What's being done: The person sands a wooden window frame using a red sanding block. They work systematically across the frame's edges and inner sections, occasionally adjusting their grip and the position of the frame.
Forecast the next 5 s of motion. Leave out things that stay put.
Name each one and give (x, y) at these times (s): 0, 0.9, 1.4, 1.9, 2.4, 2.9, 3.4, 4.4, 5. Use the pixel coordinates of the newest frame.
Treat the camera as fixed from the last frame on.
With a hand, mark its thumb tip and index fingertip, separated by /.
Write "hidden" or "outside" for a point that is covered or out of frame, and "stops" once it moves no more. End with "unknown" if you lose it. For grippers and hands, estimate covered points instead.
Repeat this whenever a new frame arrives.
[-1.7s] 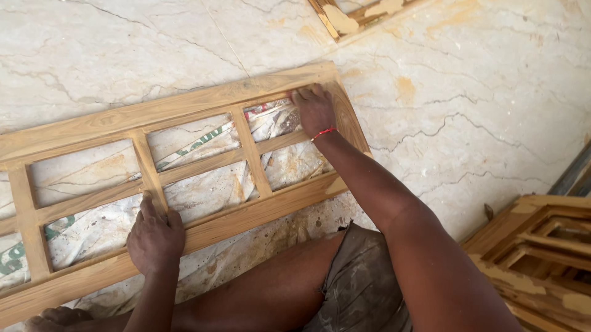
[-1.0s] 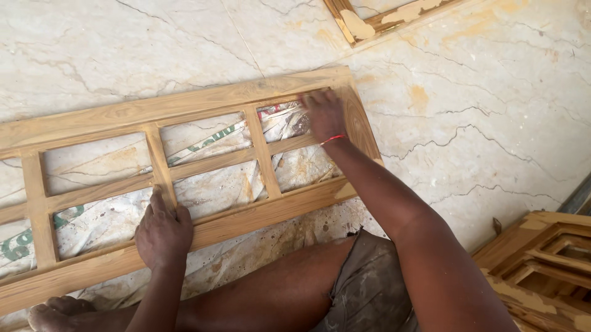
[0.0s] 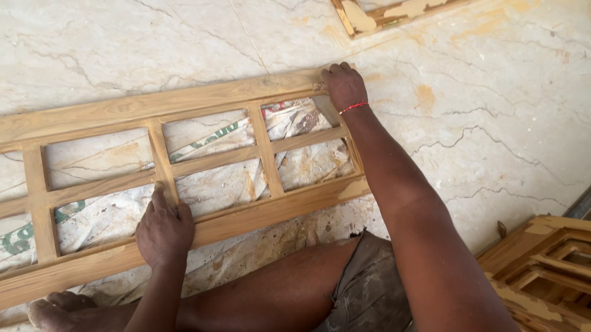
red sandpaper piece: (323, 85) hidden hidden hidden (307, 81) hidden hidden hidden hidden
right hand: (327, 82)/(326, 78) (326, 85)/(327, 82) (317, 88)/(320, 83) (326, 81)/(325, 78) (308, 82)/(307, 78) (280, 85)/(272, 81) (244, 100)/(241, 97) (284, 95)/(282, 84) (224, 100)/(219, 96)

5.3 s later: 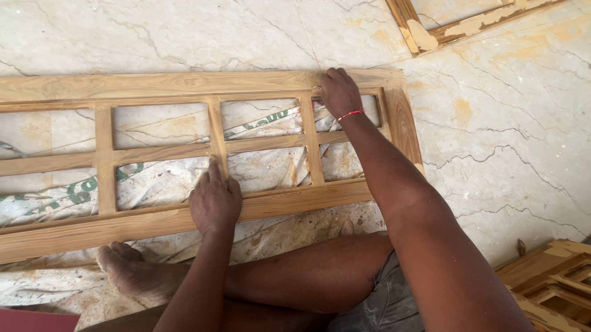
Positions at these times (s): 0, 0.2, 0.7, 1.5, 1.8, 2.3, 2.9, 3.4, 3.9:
red sandpaper piece: (319, 89) (331, 87) (363, 82) (411, 76) (390, 87) (382, 86) (383, 82) (374, 89) (383, 91)
right hand: (320, 89)/(317, 84) (256, 91)/(259, 90) (261, 95)/(258, 90) (398, 81)/(399, 83) (383, 90)/(388, 89) (379, 94)/(382, 90) (386, 91)/(385, 87) (373, 90)/(374, 92) (383, 88)/(379, 94)

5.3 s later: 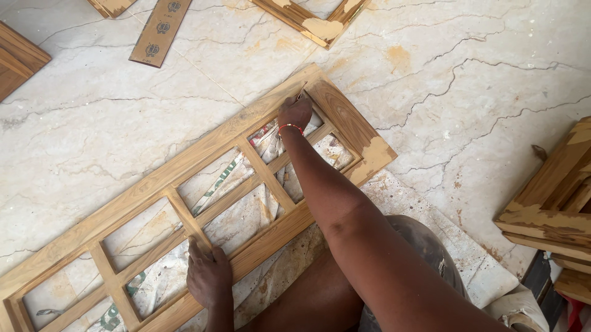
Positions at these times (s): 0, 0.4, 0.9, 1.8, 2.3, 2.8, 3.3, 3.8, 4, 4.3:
red sandpaper piece: (300, 93) (303, 97) (305, 95) (350, 120) (332, 115) (314, 95) (309, 94) (349, 148) (339, 134) (339, 123)
left hand: (213, 249)/(190, 243) (215, 248)/(191, 241) (215, 249)/(190, 241) (212, 247)/(193, 237) (205, 247)/(187, 238) (197, 248)/(177, 239) (199, 249)/(179, 242) (200, 251)/(180, 242) stops
right hand: (290, 97)/(293, 101) (295, 98)/(298, 103) (294, 97)/(296, 104) (346, 112)/(349, 109) (330, 118)/(334, 112) (312, 98)/(314, 93) (307, 95)/(310, 91) (344, 145)/(352, 141) (336, 133)/(345, 130) (335, 123)/(339, 116)

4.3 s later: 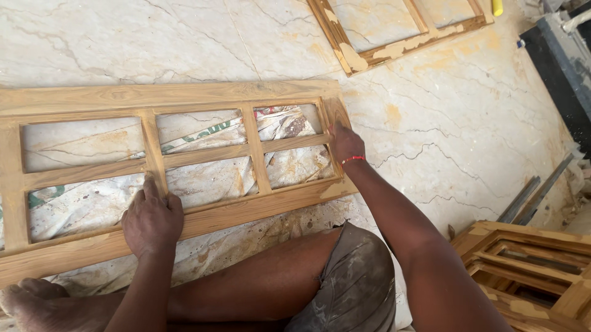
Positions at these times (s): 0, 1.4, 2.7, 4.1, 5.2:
red sandpaper piece: (332, 135) (337, 161) (342, 153) (343, 144) (330, 148)
right hand: (330, 133)/(335, 130) (337, 153)/(346, 157) (340, 158)/(348, 159) (345, 152)/(347, 147) (329, 153)/(339, 153)

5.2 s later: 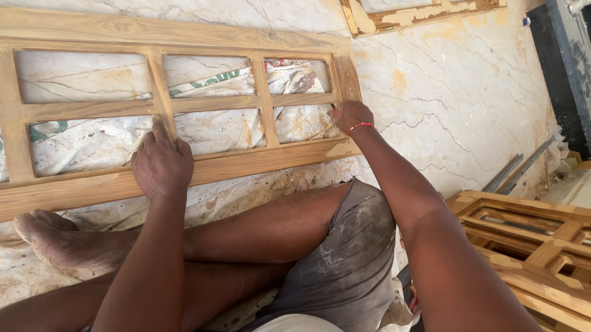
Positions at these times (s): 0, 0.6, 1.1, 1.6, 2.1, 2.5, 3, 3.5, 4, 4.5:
red sandpaper piece: (336, 113) (331, 114) (331, 113) (350, 108) (335, 119) (334, 117) (333, 113) (334, 117) (340, 126) (327, 112)
right hand: (334, 118)/(344, 120) (331, 124)/(340, 124) (332, 123)/(340, 122) (344, 112)/(351, 107) (335, 117)/(343, 114) (336, 117)/(343, 107) (336, 113)/(344, 106) (335, 112)/(343, 105) (338, 124)/(345, 117) (325, 116)/(331, 112)

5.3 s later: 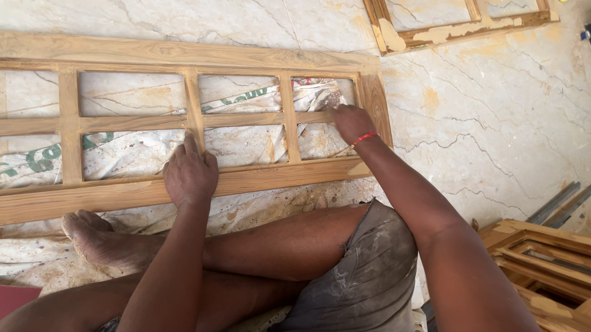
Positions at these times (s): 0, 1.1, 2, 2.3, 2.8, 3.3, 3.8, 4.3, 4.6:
red sandpaper piece: (332, 109) hidden (349, 129) (350, 130) (351, 130) (353, 131) (349, 103) hidden hidden
right hand: (334, 122)/(330, 116) (306, 124)/(304, 119) (344, 128)/(348, 120) (314, 127)/(316, 123) (336, 123)/(335, 123) (350, 128)/(356, 124) (354, 109)/(350, 109) (332, 117)/(320, 115) (338, 116)/(328, 115)

